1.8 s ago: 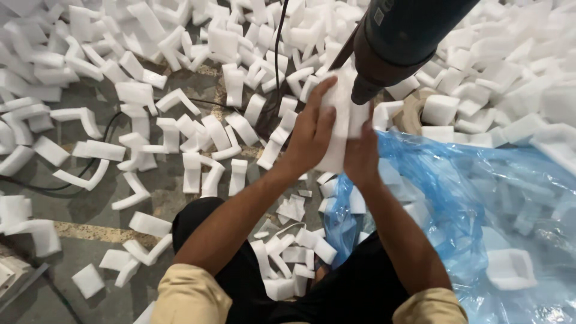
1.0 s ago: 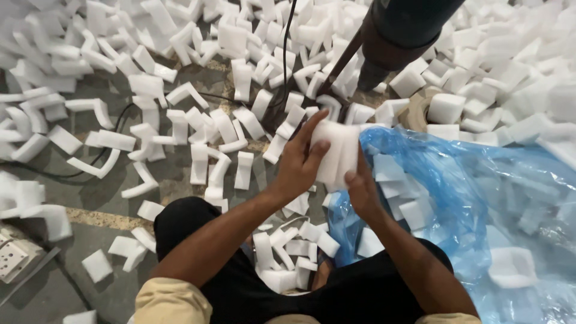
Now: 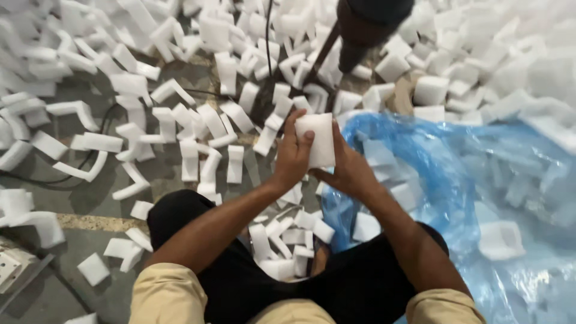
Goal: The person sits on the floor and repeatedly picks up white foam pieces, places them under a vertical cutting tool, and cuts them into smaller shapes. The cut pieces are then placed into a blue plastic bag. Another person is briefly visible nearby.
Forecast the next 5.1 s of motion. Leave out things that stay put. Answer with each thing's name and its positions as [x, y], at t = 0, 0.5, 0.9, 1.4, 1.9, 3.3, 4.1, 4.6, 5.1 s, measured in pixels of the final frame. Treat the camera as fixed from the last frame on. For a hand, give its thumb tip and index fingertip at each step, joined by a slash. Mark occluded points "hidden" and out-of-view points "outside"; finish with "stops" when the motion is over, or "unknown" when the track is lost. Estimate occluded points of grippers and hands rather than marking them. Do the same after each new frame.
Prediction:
L-shaped white foam piece: hidden [299, 158] [279, 159] [334, 169] [327, 150] [320, 152] [322, 73] [309, 137] hidden
flat white foam square: hidden hidden [364, 232] [419, 192] [346, 153] [336, 151] [340, 87] [321, 138] hidden
left hand: [312, 130]/[306, 109] [304, 186]/[308, 173] [278, 178]/[280, 173] [329, 175]/[336, 153] [315, 150]/[319, 126] [317, 158]/[320, 123] [318, 61]/[307, 30] [315, 130]/[303, 104] [284, 153]/[281, 146]
right hand: [315, 167]/[339, 118] [497, 181]/[494, 176] [356, 240]/[383, 230] [440, 199]/[438, 186] [358, 133]/[356, 120] [319, 185]/[354, 121] [365, 84]/[336, 74] [316, 162]/[332, 119] [536, 178]/[529, 179]

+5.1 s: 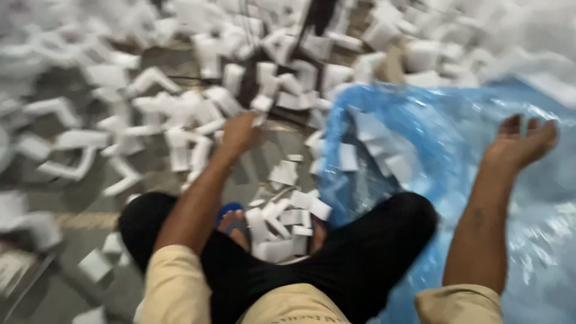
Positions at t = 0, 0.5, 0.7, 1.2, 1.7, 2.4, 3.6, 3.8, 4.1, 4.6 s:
L-shaped white foam piece: [213, 144] [216, 139] [230, 134] [318, 124] [315, 125] [284, 68] [289, 76] [280, 23] [284, 51] [321, 108]
flat white foam square: hidden hidden [385, 254] [453, 183] [336, 127] [325, 56] [319, 75] [313, 44] [308, 58] [336, 107]
left hand: [258, 128]/[255, 121] [226, 151]/[217, 132] [238, 138]/[228, 127] [297, 135]/[309, 117] [302, 127]/[307, 103] [277, 39]/[286, 15] [283, 57]/[275, 26] [274, 4]/outside [278, 33]/[274, 6] [296, 112]/[293, 94]
right hand: [520, 124]/[514, 125] [365, 255]/[392, 242] [374, 262]/[402, 246] [467, 192]/[467, 174] [348, 113]/[347, 96] [342, 60]/[310, 52] [341, 83]/[311, 73] [341, 42]/[310, 29] [321, 76]/[317, 46] [359, 125]/[356, 102]

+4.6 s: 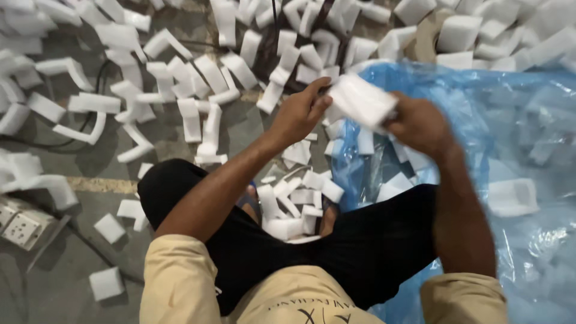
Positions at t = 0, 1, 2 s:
L-shaped white foam piece: hidden [338, 148] [330, 119]
flat white foam square: hidden [414, 228] [357, 121]
left hand: [328, 101]/[327, 82] [331, 156]/[334, 140] [316, 115]/[328, 91]
right hand: [390, 124]/[391, 100] [400, 235]/[424, 225] [376, 104]/[377, 85]

